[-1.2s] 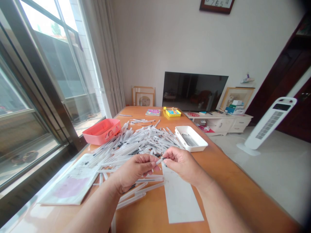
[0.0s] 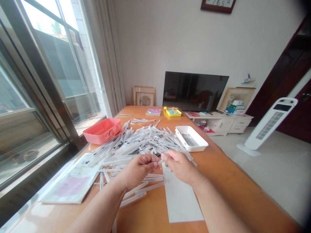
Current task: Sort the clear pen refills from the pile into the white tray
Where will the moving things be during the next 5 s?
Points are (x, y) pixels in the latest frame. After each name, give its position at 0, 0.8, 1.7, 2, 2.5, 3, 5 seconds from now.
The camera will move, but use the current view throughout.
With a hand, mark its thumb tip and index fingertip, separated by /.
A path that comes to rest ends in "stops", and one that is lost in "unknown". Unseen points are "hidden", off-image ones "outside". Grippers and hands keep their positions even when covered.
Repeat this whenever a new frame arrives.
clear plastic pen: (157, 164) (157, 161) (157, 164) (158, 163) (157, 162) (158, 161) (138, 154)
left hand: (161, 163)/(163, 164) (160, 162)/(160, 164) (161, 162)/(160, 172) (163, 165)/(158, 169) (161, 162)/(157, 168) (159, 159)/(161, 169) (139, 143)/(138, 149)
right hand: (164, 154)/(169, 165) (164, 154)/(166, 162) (164, 153)/(173, 162) (164, 151)/(171, 162) (164, 152)/(163, 158) (166, 149)/(166, 158) unknown

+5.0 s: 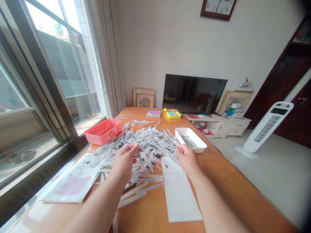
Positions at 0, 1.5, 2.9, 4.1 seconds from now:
clear plastic pen: (139, 154) (140, 152) (152, 155) (151, 155)
left hand: (141, 143)/(139, 149) (136, 143)/(137, 148) (147, 147)/(144, 151) (146, 146)/(143, 152)

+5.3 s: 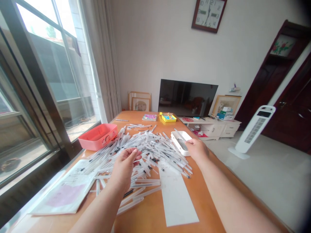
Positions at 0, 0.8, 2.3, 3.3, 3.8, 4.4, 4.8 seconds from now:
clear plastic pen: (136, 155) (135, 156) (128, 155) (147, 162) (148, 162) hidden hidden
thin black pen refill: hidden hidden hidden (159, 167) (156, 161) (159, 158) (158, 151)
left hand: (137, 149)/(137, 151) (137, 149)/(137, 151) (131, 146)/(129, 148) (153, 158)/(151, 163) (151, 158)/(151, 161) (135, 154)/(136, 156) (128, 165)/(132, 161)

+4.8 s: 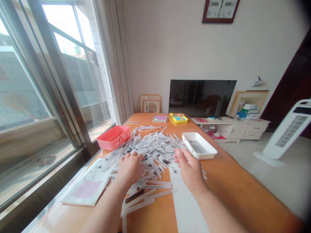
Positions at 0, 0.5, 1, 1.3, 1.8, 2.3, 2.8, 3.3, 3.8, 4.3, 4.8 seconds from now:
thin black pen refill: (169, 153) (169, 154) (173, 151) (173, 153) (173, 153) (185, 150) (168, 166) hidden hidden hidden hidden
clear plastic pen barrel: hidden hidden (139, 149) (143, 153) (142, 153) (152, 161) (164, 173) (163, 169) (154, 164) (155, 164) (157, 163)
left hand: (140, 165)/(144, 162) (144, 159)/(146, 162) (146, 148)/(142, 142) (149, 152)/(140, 145) (148, 153)/(139, 150) (159, 160)/(156, 161) (168, 169)/(170, 173) (165, 167)/(166, 169) (157, 159)/(158, 160) (158, 160)/(158, 161) (161, 162)/(160, 163)
right hand: (179, 151)/(174, 151) (179, 151)/(175, 151) (186, 147)/(180, 148) (189, 147)/(182, 149) (189, 147)/(182, 150) (198, 143)/(193, 143) (178, 151)/(177, 156) (176, 152)/(171, 155) (175, 163)/(170, 161) (177, 165)/(173, 164) (175, 164)/(174, 166)

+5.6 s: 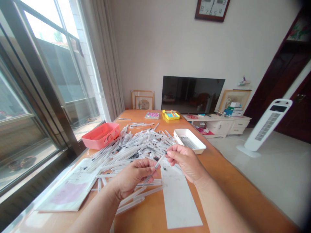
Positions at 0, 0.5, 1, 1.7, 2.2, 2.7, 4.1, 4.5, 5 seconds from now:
right hand: (169, 152)/(167, 153) (168, 153)/(166, 154) (167, 154)/(165, 154) (165, 154)/(169, 160) (165, 151)/(163, 155) (164, 151)/(167, 158) (164, 150)/(165, 158) stops

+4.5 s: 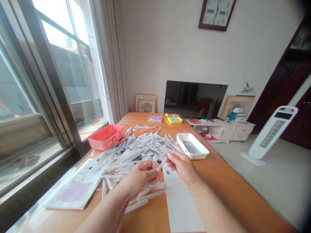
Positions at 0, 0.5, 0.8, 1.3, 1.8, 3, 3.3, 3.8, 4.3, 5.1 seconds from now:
clear plastic pen barrel: (160, 168) (160, 168) (161, 168) (161, 167) (157, 170) (146, 161) (144, 161) (145, 162) (145, 162) (152, 166)
left hand: (164, 168)/(161, 174) (165, 169)/(161, 174) (164, 168)/(161, 174) (164, 168)/(160, 173) (161, 165)/(162, 174) (147, 153)/(149, 155) (143, 151)/(142, 154) (140, 151)/(137, 153) (140, 151)/(138, 154) (151, 156)/(150, 159)
right hand: (169, 153)/(166, 158) (168, 153)/(168, 159) (170, 151)/(167, 157) (168, 153)/(169, 161) (168, 153)/(167, 160) (165, 161)/(162, 160) (165, 163)/(160, 161) (161, 169)/(155, 166) (161, 171)/(159, 170) (157, 161)/(154, 159)

